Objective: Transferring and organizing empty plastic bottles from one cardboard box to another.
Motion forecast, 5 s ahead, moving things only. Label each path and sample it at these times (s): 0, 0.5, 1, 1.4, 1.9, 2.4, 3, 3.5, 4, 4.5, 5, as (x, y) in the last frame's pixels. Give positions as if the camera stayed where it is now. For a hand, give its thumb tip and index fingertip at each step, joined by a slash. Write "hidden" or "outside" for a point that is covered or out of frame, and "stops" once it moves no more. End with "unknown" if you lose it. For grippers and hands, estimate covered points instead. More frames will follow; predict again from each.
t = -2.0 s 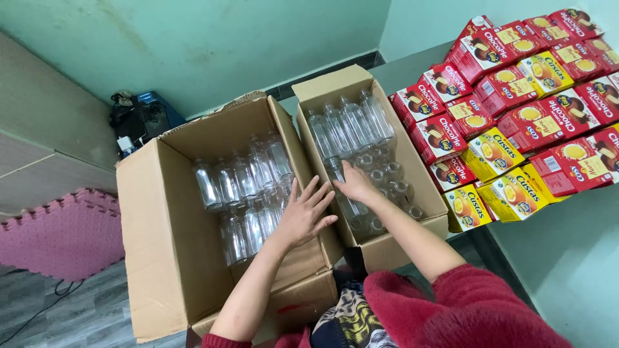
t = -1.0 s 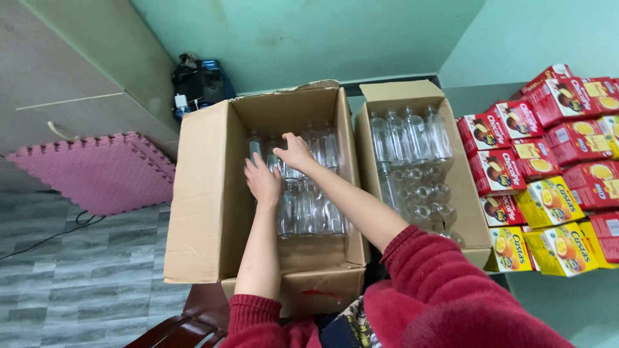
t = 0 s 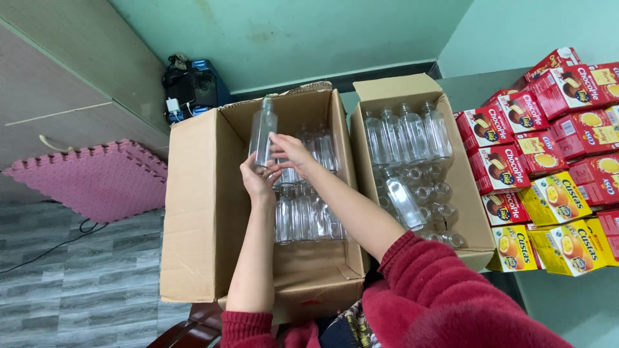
clear plastic bottle: (403, 201) (403, 201) (403, 201) (403, 201) (403, 201) (401, 204) (395, 206) (393, 205) (393, 210) (389, 200) (389, 200)
clear plastic bottle: (263, 135) (298, 124) (401, 141) (419, 187) (420, 190) (418, 187) (418, 187) (415, 191) (414, 194) (412, 198) (407, 204)
left hand: (249, 157)/(258, 154) (286, 152)/(298, 146) (368, 199)/(370, 179) (377, 210)/(377, 193) (377, 210)/(376, 194) (376, 210)/(376, 194) (379, 220)/(380, 207) stops
right hand: (269, 130)/(276, 136) (294, 131)/(302, 113) (389, 158)/(407, 129) (407, 199)/(424, 176) (406, 196)/(427, 179) (385, 215)/(404, 192) (385, 212)/(404, 199) (377, 209)/(399, 200) (383, 202)/(396, 204) (402, 206)/(422, 186) (397, 195)/(411, 176)

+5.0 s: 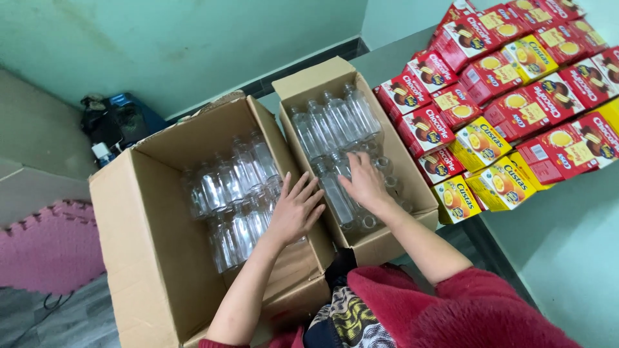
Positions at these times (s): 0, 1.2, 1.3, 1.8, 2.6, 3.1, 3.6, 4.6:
clear plastic bottle: hidden (226, 172) (226, 172) (221, 171) (283, 150) (360, 165) (362, 169) (365, 168)
left hand: (325, 206)/(324, 192) (215, 175)/(200, 170) (216, 176)/(201, 171) (202, 177)/(193, 179) (289, 190)/(269, 150) (357, 204)/(358, 176) (354, 214)/(357, 188) (224, 173)/(209, 158)
right hand: (339, 178)/(348, 156) (237, 171)/(234, 158) (236, 171)/(234, 160) (218, 174)/(218, 158) (275, 190)/(283, 145) (357, 167)/(372, 139) (359, 176)/(369, 152) (231, 159)/(241, 143)

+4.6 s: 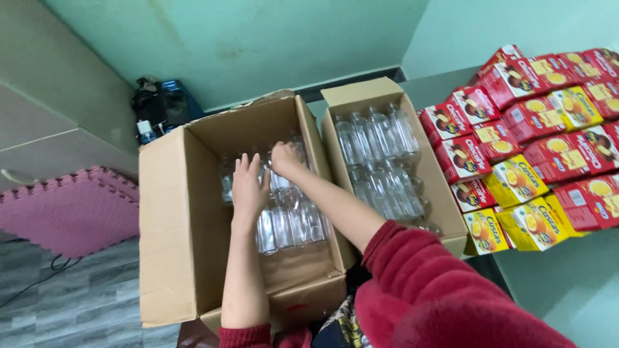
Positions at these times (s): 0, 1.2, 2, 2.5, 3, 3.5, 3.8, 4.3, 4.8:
clear plastic bottle: (279, 172) (244, 147) (387, 140) (425, 189) (424, 188) (423, 193) stops
left hand: (268, 172)/(257, 156) (245, 161)/(232, 153) (363, 209)/(371, 181) (394, 241)/(406, 210) (377, 236)/(396, 209) (383, 209)/(390, 179) (307, 191)/(306, 162) (299, 221)/(286, 214) (291, 220)/(281, 217)
right hand: (271, 162)/(282, 148) (261, 154)/(253, 145) (381, 165)/(403, 140) (415, 198)/(436, 182) (415, 196)/(424, 178) (390, 174)/(396, 155) (303, 180)/(301, 154) (285, 192)/(287, 186) (296, 211)/(292, 204)

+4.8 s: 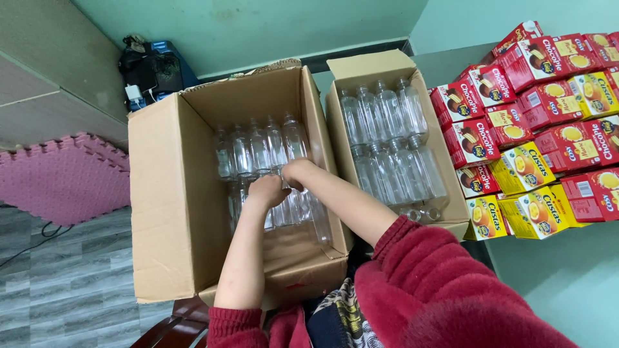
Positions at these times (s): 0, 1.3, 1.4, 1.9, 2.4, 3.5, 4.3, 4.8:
clear plastic bottle: (298, 198) (348, 168) (365, 168) (425, 210) (419, 220) (424, 219) stops
left hand: (292, 193)/(280, 189) (324, 185)/(314, 139) (340, 193)/(333, 145) (404, 227)/(405, 201) (385, 241)/(395, 225) (265, 141)/(262, 130) (262, 162)/(250, 154) (264, 160)/(252, 149)
right hand: (295, 184)/(291, 177) (360, 136)/(370, 150) (376, 137)/(387, 153) (429, 207)/(429, 201) (421, 228)/(425, 217) (268, 149)/(273, 141) (287, 147)/(297, 127) (280, 155)/(307, 129)

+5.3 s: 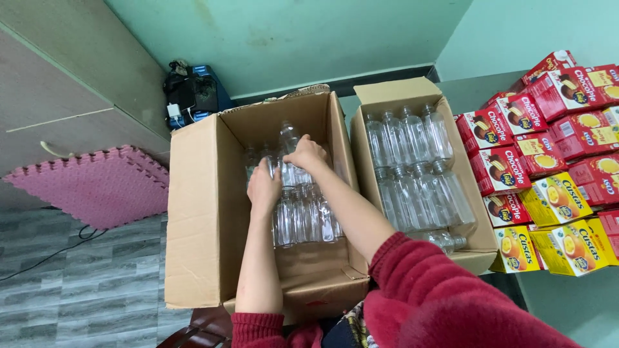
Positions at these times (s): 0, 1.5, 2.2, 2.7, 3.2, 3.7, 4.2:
clear plastic bottle: (294, 148) (414, 193) (407, 145) (374, 135) stops
left hand: (277, 169)/(265, 159) (404, 227)/(414, 199) (401, 209)/(398, 171) (389, 195)/(383, 159) (373, 175)/(366, 143) (270, 171)/(256, 154) (269, 165)/(256, 149)
right hand: (282, 160)/(304, 142) (431, 213)/(427, 179) (407, 161)/(416, 144) (384, 136)/(384, 127) (377, 127)/(376, 119) (279, 142)/(289, 131) (293, 169)/(312, 153)

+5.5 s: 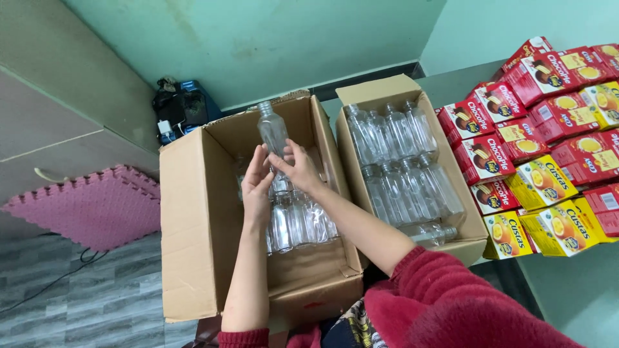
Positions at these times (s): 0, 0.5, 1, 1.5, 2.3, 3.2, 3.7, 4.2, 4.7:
clear plastic bottle: (274, 133) (342, 115) (386, 125) (380, 127) (386, 121) stops
clear plastic bottle: hidden hidden hidden hidden (279, 177) (259, 166) (264, 135) (313, 115) (420, 96)
left hand: (274, 176)/(258, 146) (348, 176)/(341, 141) (378, 185)/(385, 160) (372, 185)/(378, 163) (250, 174)/(246, 159) (242, 170)/(233, 162) (266, 162)/(251, 143) (320, 165)/(298, 136) (381, 170)/(389, 142)
right hand: (268, 158)/(285, 142) (350, 132)/(358, 120) (387, 139)/(403, 121) (383, 134)/(394, 122) (261, 152)/(273, 139) (256, 167)/(276, 161) (281, 153)/(281, 143) (305, 141)/(326, 124) (406, 110)/(426, 98)

